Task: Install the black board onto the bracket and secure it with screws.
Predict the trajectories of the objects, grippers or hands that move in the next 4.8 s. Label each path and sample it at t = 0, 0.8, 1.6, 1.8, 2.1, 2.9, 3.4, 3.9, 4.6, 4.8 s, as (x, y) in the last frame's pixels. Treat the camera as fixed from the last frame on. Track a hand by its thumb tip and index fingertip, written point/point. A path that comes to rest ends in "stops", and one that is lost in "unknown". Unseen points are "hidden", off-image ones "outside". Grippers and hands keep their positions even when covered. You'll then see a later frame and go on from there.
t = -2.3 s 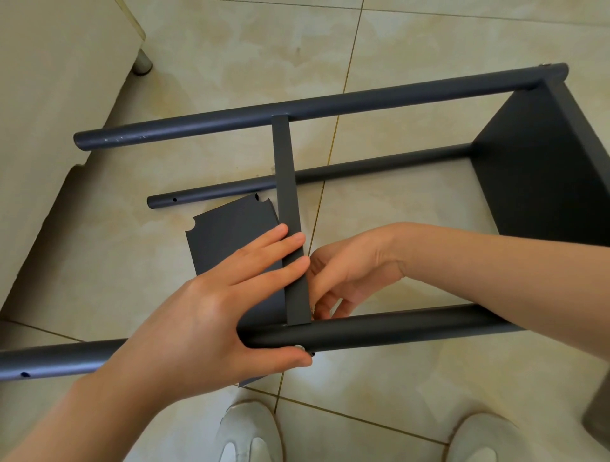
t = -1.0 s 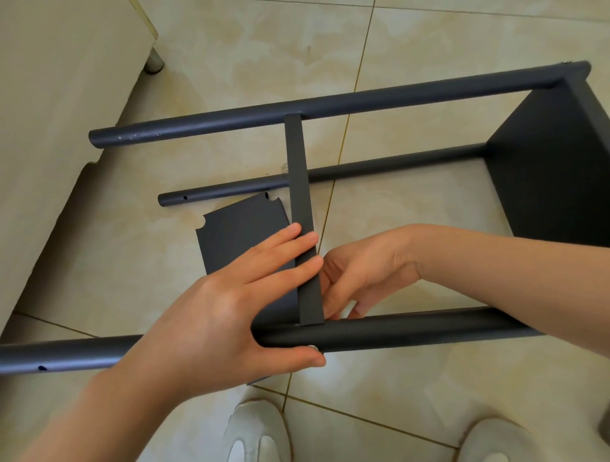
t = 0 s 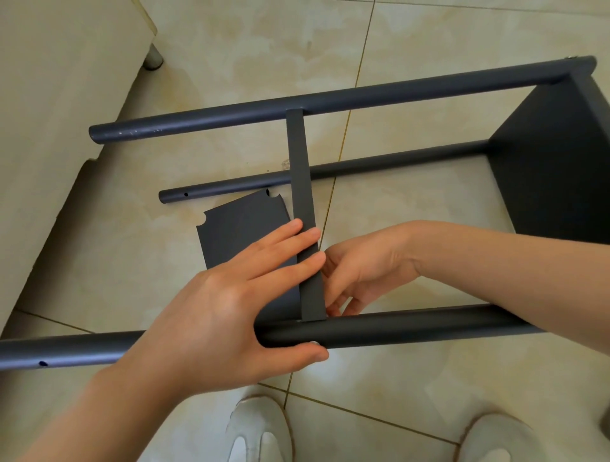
black shelf rack with four poles: (330, 215) (325, 235) (325, 271) (326, 265) (316, 254) hidden hidden hidden hidden hidden
left hand: (327, 348)/(323, 252) (327, 350)/(324, 246) (217, 332)/(228, 323) (226, 333)/(226, 316) (185, 299)/(182, 274) unknown
right hand: (315, 311)/(300, 320) (325, 289)/(322, 309) (384, 343)/(365, 304) (384, 334)/(368, 314) (382, 316)/(371, 309) outside unknown

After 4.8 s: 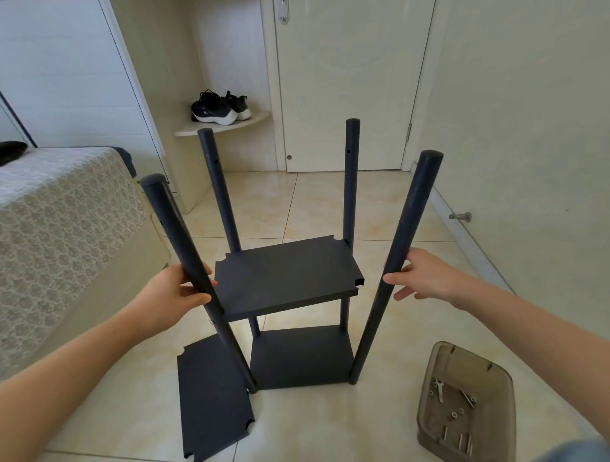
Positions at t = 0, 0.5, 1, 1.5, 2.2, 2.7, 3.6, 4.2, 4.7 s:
black shelf rack with four poles: (288, 281) (309, 283) (312, 282) (308, 291) (313, 286) (321, 290) (319, 287) (314, 283) (312, 285)
left hand: (204, 297)/(207, 278) (220, 292)/(223, 279) (279, 320)/(276, 336) (342, 328)/(367, 288) (350, 322)/(382, 277) (352, 331)/(390, 286) (356, 331)/(386, 283) (387, 334)/(379, 280) (399, 324)/(384, 282)
right hand: (380, 274)/(386, 259) (400, 286)/(403, 269) (390, 276)/(393, 267) (392, 289)/(392, 264) (396, 295)/(396, 272) (417, 313)/(415, 291) (399, 297)/(400, 278) (386, 284)/(388, 264) (411, 295)/(405, 275)

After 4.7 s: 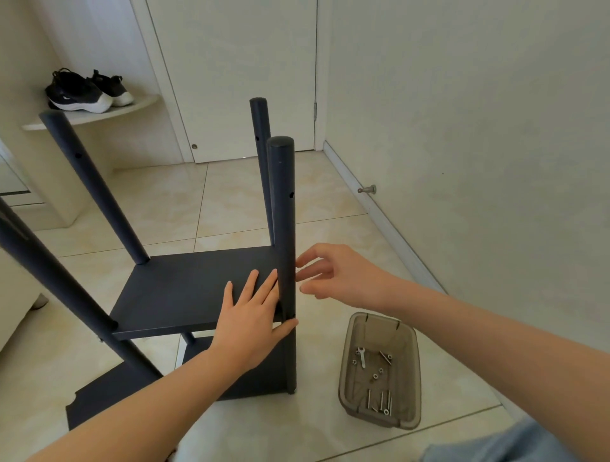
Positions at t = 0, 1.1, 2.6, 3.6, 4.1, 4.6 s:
long silver screw: hidden hidden (326, 334) (302, 322) (301, 320) (301, 318)
left hand: (298, 315)/(284, 272) (300, 318)/(287, 281) (284, 312)/(277, 325) (286, 320)/(285, 319) (286, 315)/(284, 314) (282, 305)/(286, 312)
right hand: (298, 285)/(293, 264) (372, 383)/(375, 383) (331, 339)/(329, 350) (303, 325)/(304, 334) (304, 321)/(303, 332) (306, 317)/(303, 328)

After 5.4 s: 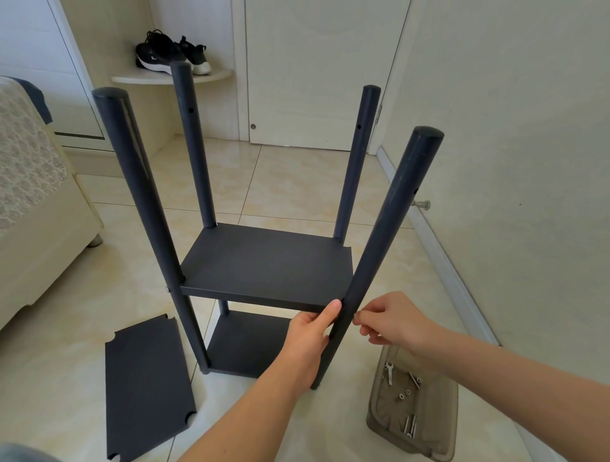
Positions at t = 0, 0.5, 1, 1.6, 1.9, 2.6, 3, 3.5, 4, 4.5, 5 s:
black shelf rack with four poles: (269, 269) (268, 268) (268, 270) (268, 267) (267, 264) (267, 266) (266, 265) (266, 266) (262, 267) (255, 261) (249, 263)
left hand: (335, 300)/(343, 310) (336, 299)/(340, 308) (337, 302)/(340, 312) (336, 299)/(335, 312) (336, 299)/(335, 310) (337, 301)/(338, 312) (337, 299)/(337, 303) (338, 340)/(323, 331) (357, 313)/(348, 282) (347, 310)/(344, 278) (342, 322)/(335, 279)
right hand: (357, 314)/(355, 325) (354, 320)/(353, 317) (349, 319)/(358, 329) (353, 317)/(355, 323) (354, 311)/(357, 323) (355, 306)/(357, 311) (351, 308)/(344, 271) (348, 314)/(338, 275) (353, 305)/(349, 259) (326, 269)/(324, 271) (319, 272)/(319, 270)

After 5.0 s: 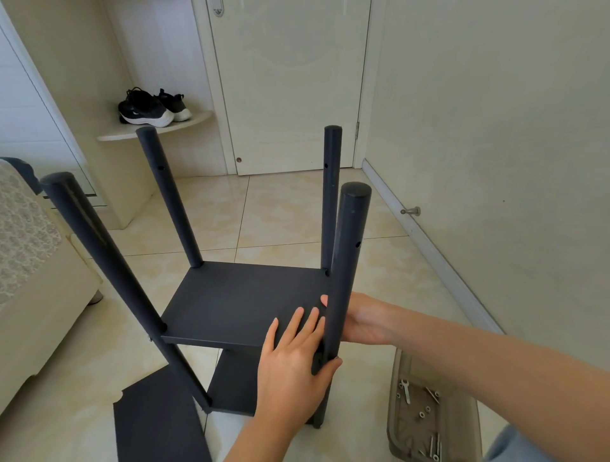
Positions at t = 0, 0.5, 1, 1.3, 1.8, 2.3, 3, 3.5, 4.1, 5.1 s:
black shelf rack with four poles: (244, 306) (246, 307) (250, 304) (253, 306) (269, 306) (270, 306) (260, 314) (251, 311) (215, 284) (158, 368)
left hand: (342, 354)/(330, 310) (341, 353)/(328, 322) (340, 350)/(325, 325) (338, 352)/(325, 331) (339, 355)/(331, 326) (341, 353)/(331, 325) (343, 357)/(334, 327) (342, 346)/(334, 321) (279, 264)/(270, 258) (145, 363)/(155, 350)
right hand: (315, 304)/(315, 301) (343, 306)/(338, 306) (416, 374)/(414, 374) (416, 396)/(413, 397) (403, 394)/(401, 394) (403, 397)/(404, 399) (387, 336)/(382, 339) (329, 341)/(325, 350) (299, 264)/(295, 272) (172, 338)/(176, 342)

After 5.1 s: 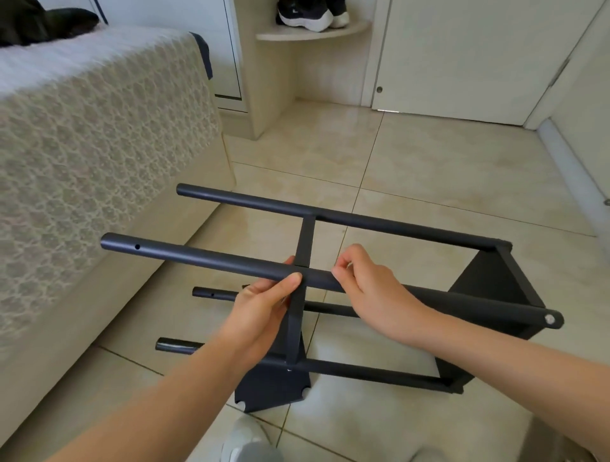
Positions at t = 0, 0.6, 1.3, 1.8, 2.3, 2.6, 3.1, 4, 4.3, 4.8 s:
black shelf rack with four poles: (310, 291) (304, 300) (307, 299) (308, 288) (309, 288) (311, 288) (315, 285) (320, 296) (319, 299) (318, 300)
long silver screw: hidden hidden (300, 309) hidden hidden hidden hidden (305, 353) (304, 361) (304, 362)
left hand: (299, 281)/(304, 269) (299, 309)/(295, 311) (305, 311)/(309, 240) (307, 308)/(316, 249) (312, 305)/(321, 246) (311, 303)/(321, 254) (313, 305)/(320, 259) (308, 356)/(315, 294) (305, 361)/(314, 302) (305, 362)/(312, 302)
right hand: (333, 266)/(334, 271) (332, 297)/(333, 300) (341, 276)/(341, 285) (341, 209)/(340, 210) (331, 212)/(333, 215) (330, 210)/(332, 214) (335, 242)/(331, 247) (307, 329)/(300, 333) (305, 340)/(298, 348) (305, 339)/(294, 349)

